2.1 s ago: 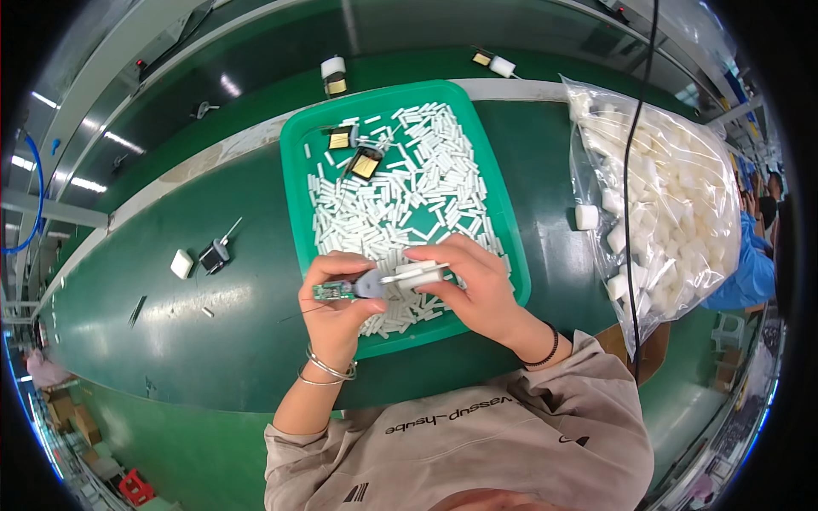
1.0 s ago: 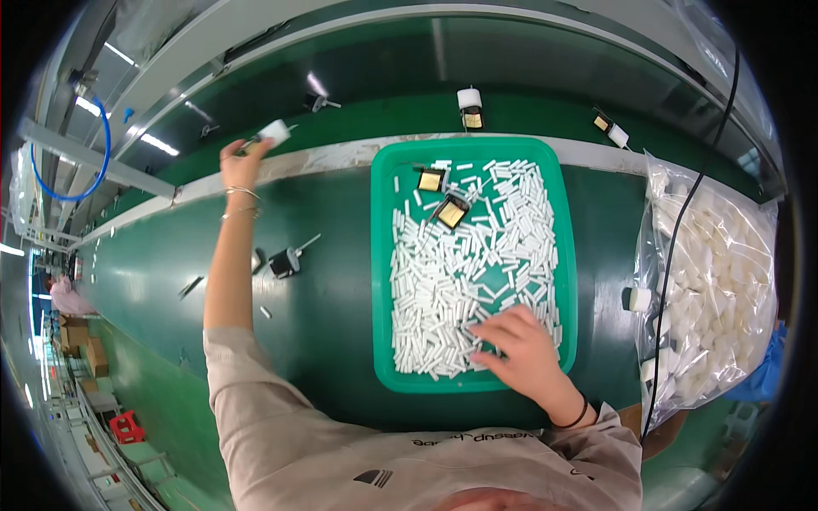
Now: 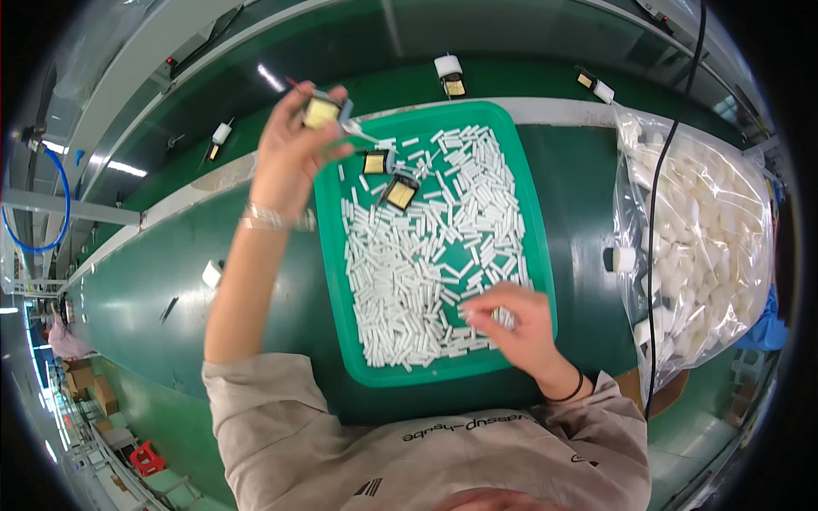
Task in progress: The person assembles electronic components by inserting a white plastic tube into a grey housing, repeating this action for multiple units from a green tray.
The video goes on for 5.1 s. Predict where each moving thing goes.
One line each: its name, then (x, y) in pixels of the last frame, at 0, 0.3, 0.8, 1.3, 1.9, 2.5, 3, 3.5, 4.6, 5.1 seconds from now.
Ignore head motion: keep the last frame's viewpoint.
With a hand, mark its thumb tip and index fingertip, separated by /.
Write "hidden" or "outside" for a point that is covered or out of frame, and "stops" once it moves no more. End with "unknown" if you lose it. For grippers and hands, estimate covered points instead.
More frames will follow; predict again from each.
electronic module with grey housing: (323, 112) (380, 306) (382, 316) (412, 353) (412, 342) (400, 340) (397, 381) (400, 369) (202, 170) (202, 170)
electronic module with grey housing: (170, 144) (170, 144) (170, 144) (170, 144) (170, 144) (170, 144) (170, 144) (170, 144) (252, 82) (328, 305)
white foam block: (622, 259) (622, 259) (622, 259) (622, 259) (622, 259) (590, 285) (453, 368) (454, 367) (211, 156) (211, 156)
small white tube: (465, 313) (473, 314) (468, 327) (453, 330) (447, 341) (439, 325) hidden hidden hidden hidden
left hand: (333, 123)/(319, 87) (396, 321)/(372, 252) (399, 327)/(371, 262) (442, 351)/(432, 325) (437, 352)/(420, 317) (422, 344)/(406, 312) (433, 375)/(412, 345) (438, 363)/(433, 337) (249, 85)/(248, 93) (379, 272)/(371, 217)
right hand: (471, 319)/(469, 306) (478, 317)/(475, 304) (470, 331)/(468, 318) (469, 326)/(467, 320) (525, 311)/(535, 287) (590, 295)/(596, 269) (455, 362)/(467, 333) (451, 370)/(468, 314) (471, 333)/(471, 318) (475, 329)/(473, 316)

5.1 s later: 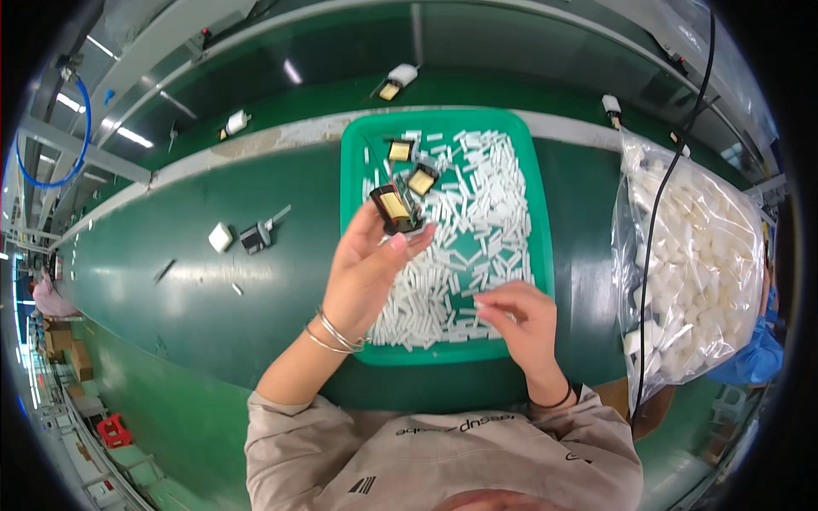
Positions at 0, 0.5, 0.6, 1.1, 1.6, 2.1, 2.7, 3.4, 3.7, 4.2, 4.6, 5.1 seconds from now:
electronic module with grey housing: (395, 208) (427, 323) (420, 329) (444, 322) (349, 288) (342, 270) (366, 270) (363, 266) (364, 268) (367, 272) (354, 278) (363, 327)
white foam block: hidden hidden hidden hidden hidden hidden hidden hidden hidden hidden (569, 183) (432, 305)
small white tube: (479, 303) (469, 310) (473, 309) (477, 311) (419, 279) hidden hidden hidden hidden hidden hidden hidden
left hand: (405, 236)/(401, 188) (435, 294)/(434, 237) (434, 300)/(430, 244) (466, 329)/(450, 289) (409, 293)/(393, 256) (376, 284)/(356, 254) (371, 279)/(350, 249) (371, 280)/(353, 250) (378, 280)/(360, 251) (381, 280)/(364, 251) (389, 283)/(370, 255) (424, 333)/(409, 300)
right hand: (481, 311)/(481, 298) (472, 318)/(473, 306) (474, 318)/(474, 307) (487, 314)/(495, 306) (479, 311)/(484, 284) (616, 236)/(626, 241) (699, 252)/(720, 267) (695, 243)/(693, 236) (672, 227)/(662, 218) (598, 179)/(603, 156) (560, 199)/(570, 183) (442, 321)/(443, 289)

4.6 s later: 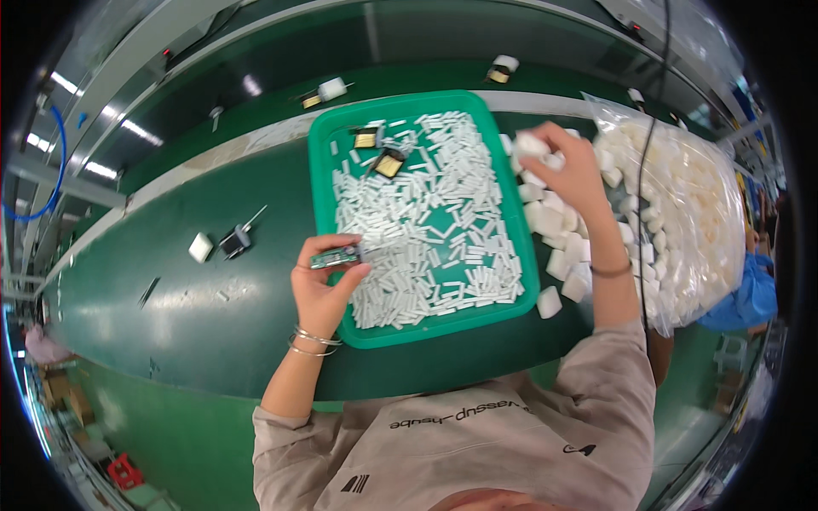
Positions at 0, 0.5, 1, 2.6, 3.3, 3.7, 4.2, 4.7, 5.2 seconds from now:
electronic module with grey housing: (336, 258) (358, 297) (351, 288) (351, 276) (212, 126) stops
electronic module with grey housing: (216, 112) (216, 112) (216, 112) (216, 112) (216, 112) (329, 60) (366, 238) (362, 246) (367, 255)
white foam block: (530, 147) (411, 277) (416, 278) (395, 272) (222, 113) stops
small white tube: hidden hidden hidden hidden hidden (438, 281) (454, 256) (453, 264) (449, 271)
left hand: (370, 267)/(349, 242) (411, 308)/(392, 277) (397, 311)/(373, 274) (390, 281)/(374, 253) (279, 72)/(249, 80) (342, 66)/(336, 61) (387, 254)/(361, 209) (385, 261)/(357, 214) (390, 272)/(361, 217)
right hand: (525, 166)/(532, 150) (428, 296)/(424, 264) (436, 295)/(445, 258) (420, 305)/(447, 236) (440, 309)/(432, 292) (441, 289)/(439, 267) (457, 266)/(453, 248) (452, 273)/(447, 256) (450, 280)/(443, 265)

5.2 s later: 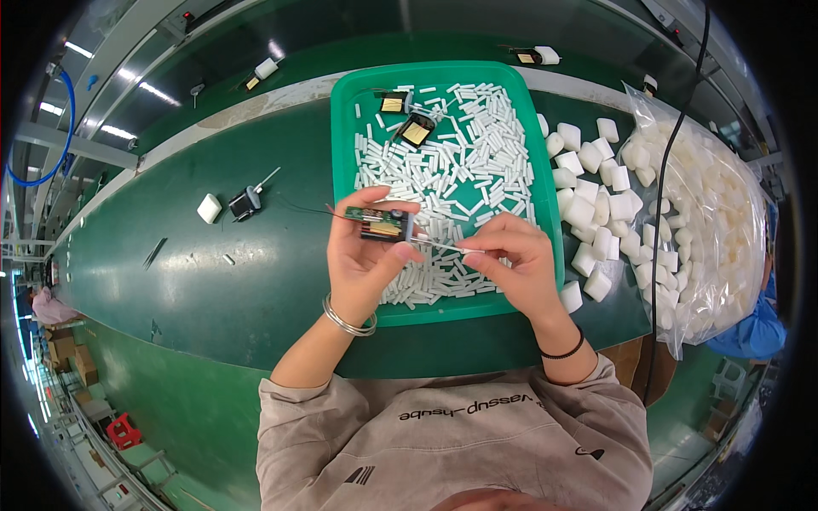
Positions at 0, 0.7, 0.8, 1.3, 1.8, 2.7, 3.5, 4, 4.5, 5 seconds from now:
electronic module with grey housing: (383, 226) (416, 247) (413, 245) (402, 243) (389, 258) (416, 274) (308, 172) (180, 116) (206, 93) (206, 93)
electronic module with grey housing: (196, 91) (196, 91) (196, 91) (196, 91) (196, 91) (196, 91) (196, 91) (196, 91) outside (397, 163)
white foam block: hidden hidden hidden (588, 210) (457, 250) (468, 273) (344, 153) (185, 103) (209, 77) (209, 77)
small white tube: (470, 252) (452, 261) (454, 254) hidden hidden hidden hidden hidden hidden hidden
left hand: (407, 246)/(379, 185) (440, 275)/(431, 236) (438, 270)/(429, 231) (427, 264)/(416, 227) (421, 278)/(400, 238) (446, 292)/(443, 257) (360, 191)/(343, 165) (183, 112)/(153, 133) (327, 41)/(304, 38) (405, 174)/(420, 148)
right hand: (470, 261)/(465, 244) (467, 267)/(474, 256) (491, 253)/(495, 234) (577, 227)/(592, 198) (460, 268)/(458, 217) (456, 300)/(502, 280) (465, 286)/(473, 223) (464, 283)/(458, 271) (461, 274)/(462, 263) (475, 257)/(474, 241)

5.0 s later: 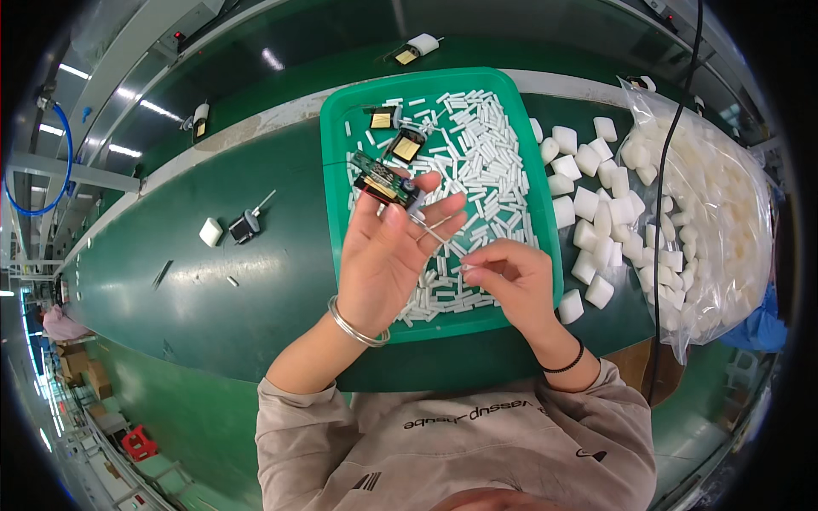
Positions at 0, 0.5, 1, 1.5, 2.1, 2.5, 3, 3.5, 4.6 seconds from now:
electronic module with grey housing: (387, 187) (390, 231) (423, 263) (411, 266) (387, 278) (383, 282) (402, 290) (216, 129) (217, 130)
electronic module with grey housing: (187, 124) (187, 124) (187, 124) (187, 124) (187, 124) (187, 124) (187, 124) (187, 124) (289, 127)
white foam block: hidden hidden hidden hidden (562, 193) (452, 278) (453, 291) (237, 113) (227, 115)
small white tube: (465, 267) (463, 272) (463, 271) (456, 261) (440, 255) hidden hidden hidden hidden
left hand: (389, 204)/(405, 174) (400, 243)/(411, 207) (456, 288)/(438, 253) (450, 282)/(429, 247) (431, 280)/(412, 246) (429, 292)/(405, 251) (449, 305)/(441, 272) (230, 121)/(222, 126) (311, 143)/(302, 127)
right hand: (470, 276)/(468, 260) (467, 280)/(465, 269) (472, 284)/(479, 266) (496, 262)/(492, 241) (572, 200)/(572, 176) (470, 285)/(473, 249) (455, 306)/(484, 285) (474, 270)/(474, 230) (472, 273)/(470, 255)

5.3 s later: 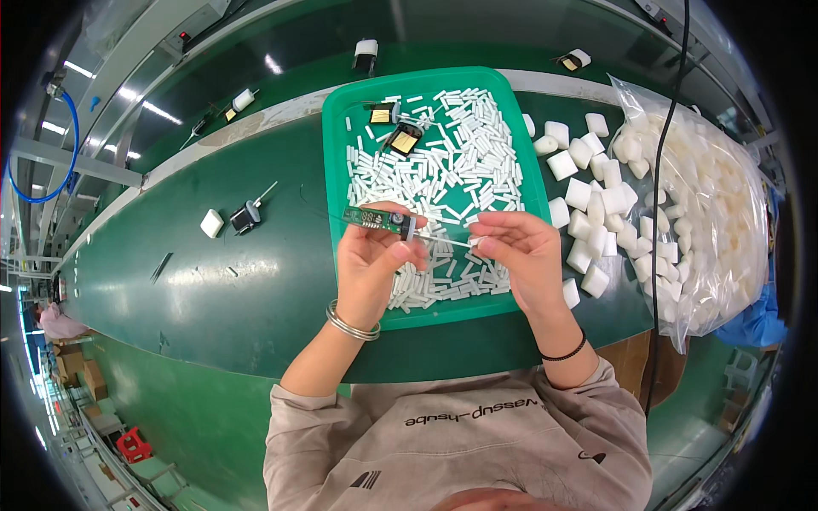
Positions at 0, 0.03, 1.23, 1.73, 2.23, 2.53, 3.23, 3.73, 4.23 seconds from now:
electronic module with grey housing: (382, 221) (381, 220) (411, 238) (390, 245) (397, 260) (410, 274) (376, 246) (189, 128) (170, 140)
electronic module with grey housing: (199, 126) (199, 126) (199, 126) (199, 126) (199, 126) (199, 126) (199, 126) (199, 126) (233, 52)
white foam block: hidden hidden hidden (500, 226) (461, 267) (471, 281) (429, 241) (194, 116) (178, 127)
small white tube: (476, 241) (476, 242) (448, 253) (438, 248) hidden hidden hidden hidden hidden
left hand: (405, 244)/(400, 210) (405, 243)/(399, 209) (430, 260)/(419, 239) (417, 266)/(404, 230) (436, 289)/(410, 249) (448, 302)/(429, 266) (400, 261)/(386, 227) (202, 120)/(170, 147) (314, 69)/(297, 55)
right hand: (482, 245)/(482, 216) (482, 246)/(481, 217) (581, 204)/(579, 176) (501, 243)/(501, 212) (459, 286)/(470, 252) (451, 310)/(477, 284) (434, 273)/(424, 225) (458, 280)/(455, 232) (470, 275)/(472, 264)

